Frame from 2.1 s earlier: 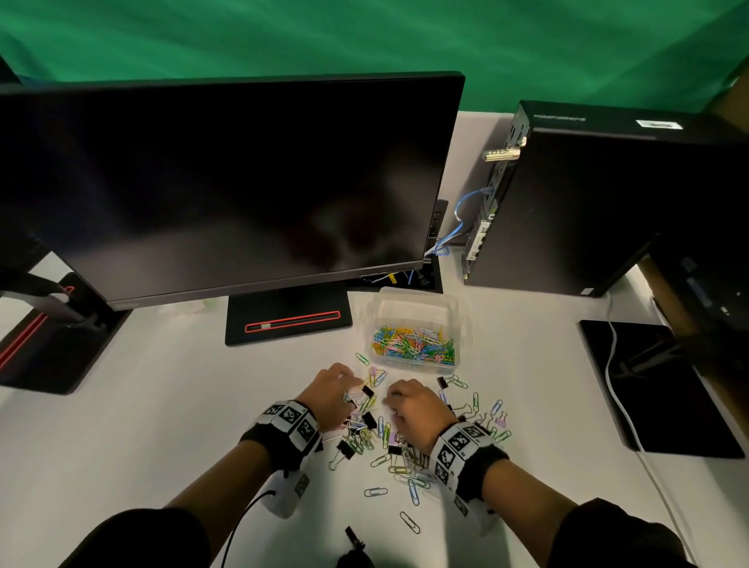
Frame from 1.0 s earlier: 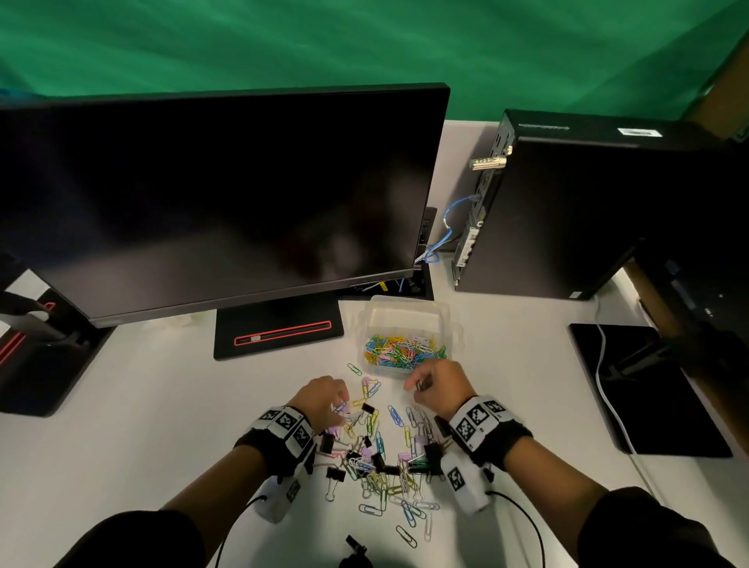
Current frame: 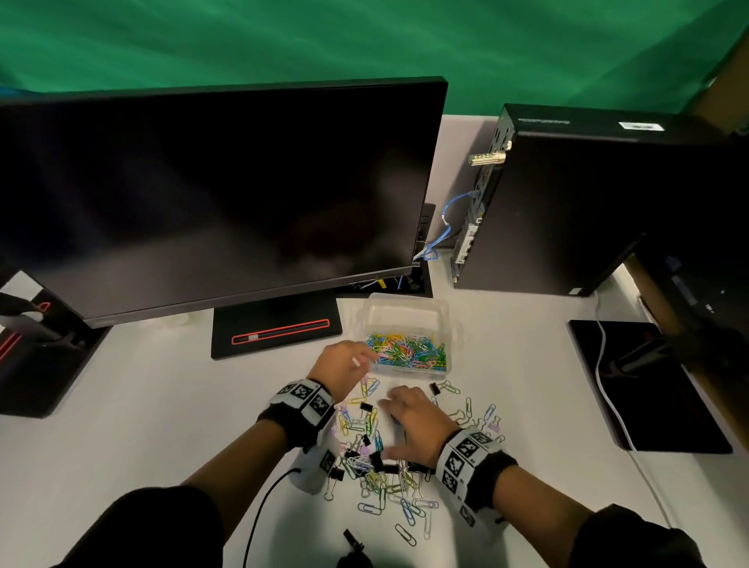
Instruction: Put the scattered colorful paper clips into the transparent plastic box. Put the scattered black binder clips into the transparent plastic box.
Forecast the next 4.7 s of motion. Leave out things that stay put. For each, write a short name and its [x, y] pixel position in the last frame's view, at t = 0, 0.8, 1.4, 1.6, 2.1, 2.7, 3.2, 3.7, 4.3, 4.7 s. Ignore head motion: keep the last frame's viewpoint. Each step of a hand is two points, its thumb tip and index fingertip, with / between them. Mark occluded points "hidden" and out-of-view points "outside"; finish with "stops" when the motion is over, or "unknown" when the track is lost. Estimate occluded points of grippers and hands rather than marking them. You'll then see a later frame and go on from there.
large black binder clip: [433, 455] [433, 455] [434, 461] [430, 462] [413, 433] hidden hidden [265, 425] stops
medium black binder clip: hidden hidden hidden hidden [426, 468] [426, 468] [435, 467] [476, 446] [530, 442] [532, 440]
left hand: [368, 360]/[376, 356] [393, 445]/[399, 425] [413, 461]/[415, 448] [414, 454]/[417, 441] [403, 405]/[400, 415] [276, 416]/[281, 395] [303, 446]/[315, 426] [335, 509]/[337, 491] [387, 471]/[381, 443] [377, 440]/[373, 425]
right hand: [382, 453]/[382, 399] [500, 429]/[483, 404] [439, 481]/[426, 430] [432, 482]/[422, 446] [429, 471]/[430, 432] [441, 448]/[441, 452] [441, 469]/[416, 456] [480, 456]/[472, 449] [527, 434]/[526, 424] [419, 464]/[406, 447]

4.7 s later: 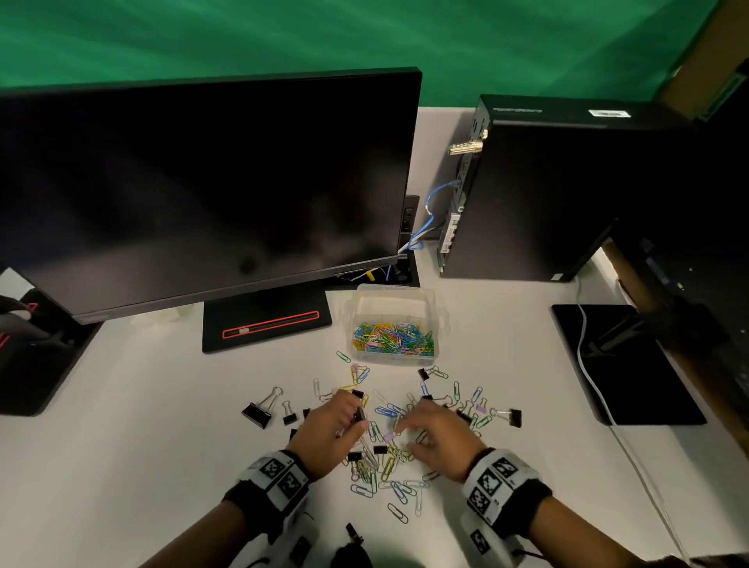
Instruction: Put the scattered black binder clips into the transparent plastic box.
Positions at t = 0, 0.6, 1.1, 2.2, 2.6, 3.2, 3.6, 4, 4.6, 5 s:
small black binder clip: [380, 450] [387, 449] hidden [501, 431] stops
left hand: [367, 423]/[362, 409] [317, 458]/[318, 433] [351, 457]/[360, 442] [336, 447]/[340, 447] [333, 444]/[332, 444] [283, 408]/[282, 390] [361, 439]/[368, 409] [393, 455]/[406, 418] [395, 522]/[409, 431] [394, 480]/[399, 427]
right hand: [408, 445]/[395, 430] [388, 450]/[378, 444] [437, 427]/[440, 425] [370, 466]/[366, 461] [360, 464]/[351, 451] [401, 423]/[378, 400] [423, 431]/[410, 422] [411, 446]/[409, 439] [434, 435]/[423, 428] [405, 513]/[400, 426]

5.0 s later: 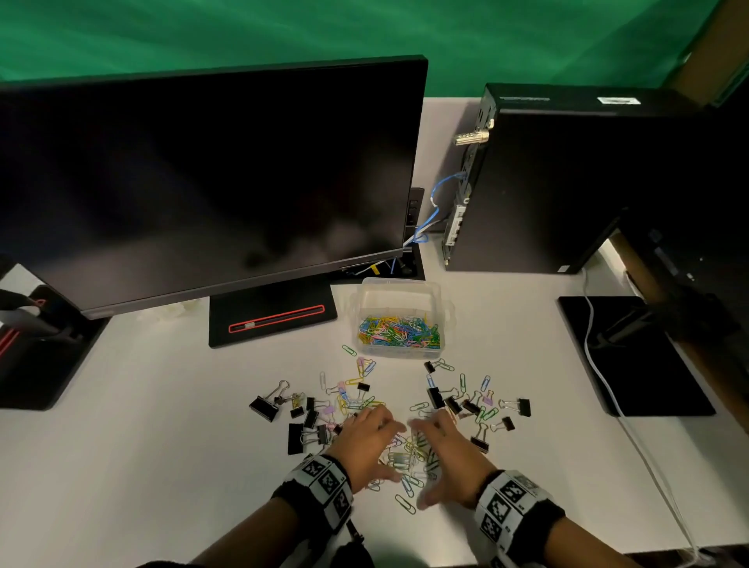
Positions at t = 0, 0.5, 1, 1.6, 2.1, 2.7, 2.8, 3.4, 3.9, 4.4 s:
large bunch of colorful paper clips: [406, 457] [398, 444] [397, 427] [403, 393] [401, 312] hidden hidden hidden hidden hidden
left hand: [402, 472]/[405, 420] [369, 495]/[383, 410] [387, 434]/[385, 406] [388, 389]/[386, 386] [379, 313]/[387, 309] [363, 335]/[388, 313] [372, 352]/[388, 343] [362, 430]/[366, 412] [342, 429]/[346, 406] [366, 410]/[367, 388]
right hand: [412, 504]/[407, 418] [412, 515]/[404, 403] [387, 454]/[388, 410] [417, 407]/[414, 399] [417, 318]/[411, 312] [400, 402]/[385, 377] [400, 418]/[384, 405] [392, 468]/[383, 418] [391, 448]/[393, 440] [375, 432]/[373, 390]

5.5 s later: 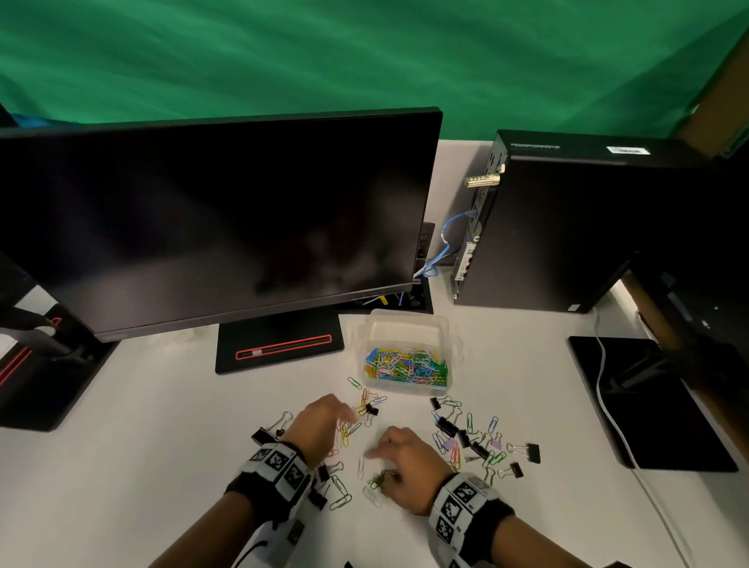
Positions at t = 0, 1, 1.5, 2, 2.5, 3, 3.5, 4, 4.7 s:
medium black binder clip: [317, 499] [315, 503] [382, 488] [352, 500] [294, 469] stops
bunch of green and yellow paper clips: [380, 480] [403, 473] [420, 475] [421, 467] [409, 466] [421, 450] [433, 363] hidden hidden
left hand: [328, 415]/[355, 412] [301, 480]/[316, 458] [379, 514]/[379, 465] [355, 499]/[362, 480] [359, 493]/[358, 452] [418, 508]/[406, 438] [398, 459]/[405, 448] [385, 464]/[396, 451] [377, 447]/[390, 446]
right hand: [387, 471]/[364, 448] [349, 527]/[326, 510] [420, 489]/[411, 449] [404, 498]/[410, 411] [400, 477]/[397, 462] [426, 463]/[423, 455] [432, 378]/[430, 369] [418, 444]/[410, 414] [425, 475]/[414, 469]

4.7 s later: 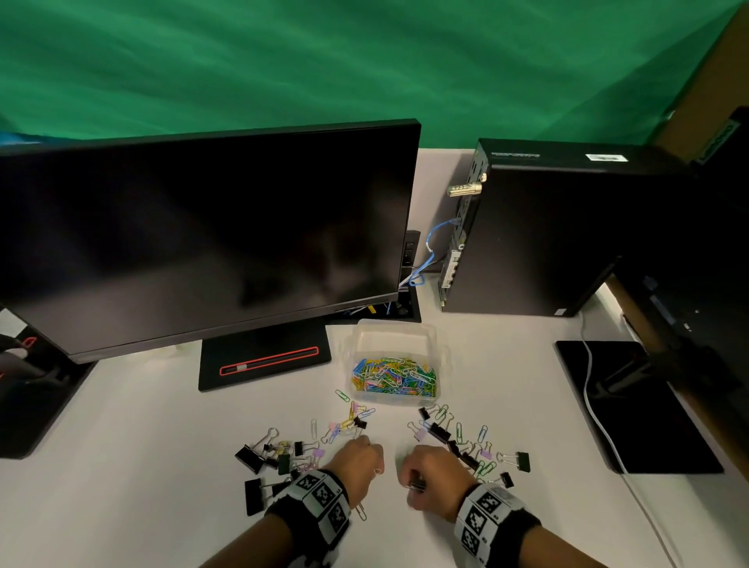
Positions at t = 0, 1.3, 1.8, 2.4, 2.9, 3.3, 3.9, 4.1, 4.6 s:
medium black binder clip: [439, 432] [439, 432] [439, 432] [439, 432] [417, 459] [394, 499] stops
small bunch of colorful paper clips: [417, 481] [447, 446] [431, 366] hidden hidden hidden hidden hidden hidden
few blue and green paper clips: hidden hidden hidden [483, 438] [483, 438] [463, 417] [466, 431] [465, 429] [435, 368]
red and yellow paper clips: hidden hidden [456, 468] [456, 468] [456, 468] [456, 468] [455, 469] [448, 470] [430, 469]
left hand: [366, 462]/[380, 460] [390, 455]/[412, 444] [399, 437]/[394, 429] [421, 432]/[435, 416] [400, 451]/[408, 460] [412, 434]/[416, 442] [441, 462]/[449, 459] [431, 458]/[432, 452] [415, 478]/[408, 462]
right hand: [415, 489]/[404, 483] [445, 451]/[433, 457] [435, 367]/[422, 367] [494, 452]/[473, 434] [486, 449]/[484, 444] [472, 425]/[448, 417] [467, 434]/[463, 433] [466, 433]/[465, 429] [432, 366]/[424, 364]

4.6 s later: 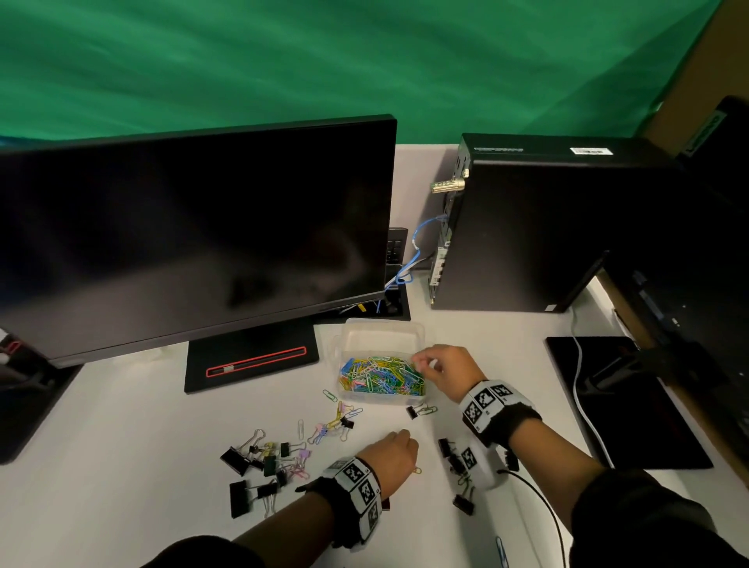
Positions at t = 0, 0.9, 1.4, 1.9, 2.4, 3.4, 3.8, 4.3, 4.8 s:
red and yellow paper clips: [417, 468] [399, 384] [389, 361] hidden hidden hidden hidden hidden hidden
few colorful paper clips: hidden hidden hidden hidden hidden [350, 412] [348, 412] [364, 430] [386, 370]
left hand: [402, 478]/[395, 462] [385, 394]/[394, 401] [382, 364]/[391, 358] [407, 416]/[425, 401] [408, 423]/[409, 420] [311, 389]/[323, 382] [318, 401]/[330, 383] [330, 413]/[328, 404] [333, 410]/[328, 402]
right hand: [419, 364]/[411, 362] [485, 458]/[474, 459] [477, 473]/[468, 474] [471, 475]/[458, 474] [476, 483]/[475, 483] [371, 418]/[353, 410] [364, 414]/[357, 414] [365, 432]/[363, 435] [387, 375]/[384, 371]

